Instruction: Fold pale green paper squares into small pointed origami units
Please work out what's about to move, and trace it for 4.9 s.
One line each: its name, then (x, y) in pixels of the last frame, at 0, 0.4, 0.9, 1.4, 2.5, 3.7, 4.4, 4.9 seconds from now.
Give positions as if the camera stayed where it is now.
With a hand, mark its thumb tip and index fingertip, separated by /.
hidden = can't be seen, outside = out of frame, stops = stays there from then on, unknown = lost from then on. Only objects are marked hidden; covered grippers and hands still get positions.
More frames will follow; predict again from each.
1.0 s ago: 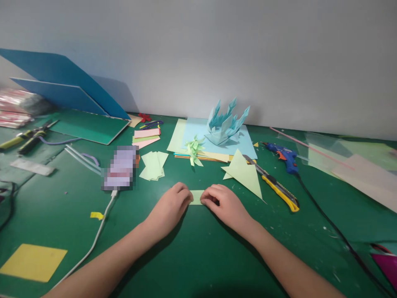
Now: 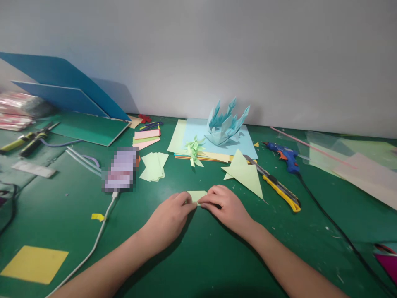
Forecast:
left hand: (187, 209)/(196, 211) (187, 211)/(194, 212) (186, 210)/(193, 210) (183, 211)/(193, 211) (193, 201)/(195, 202) (192, 199)/(194, 205) (191, 200)/(191, 207) (191, 200)/(190, 207)
right hand: (203, 201)/(198, 206) (205, 204)/(198, 206) (208, 213)/(202, 211) (213, 205)/(217, 218) (203, 195)/(198, 194) (202, 203)/(199, 205) (202, 204)/(200, 206) (202, 204)/(196, 204)

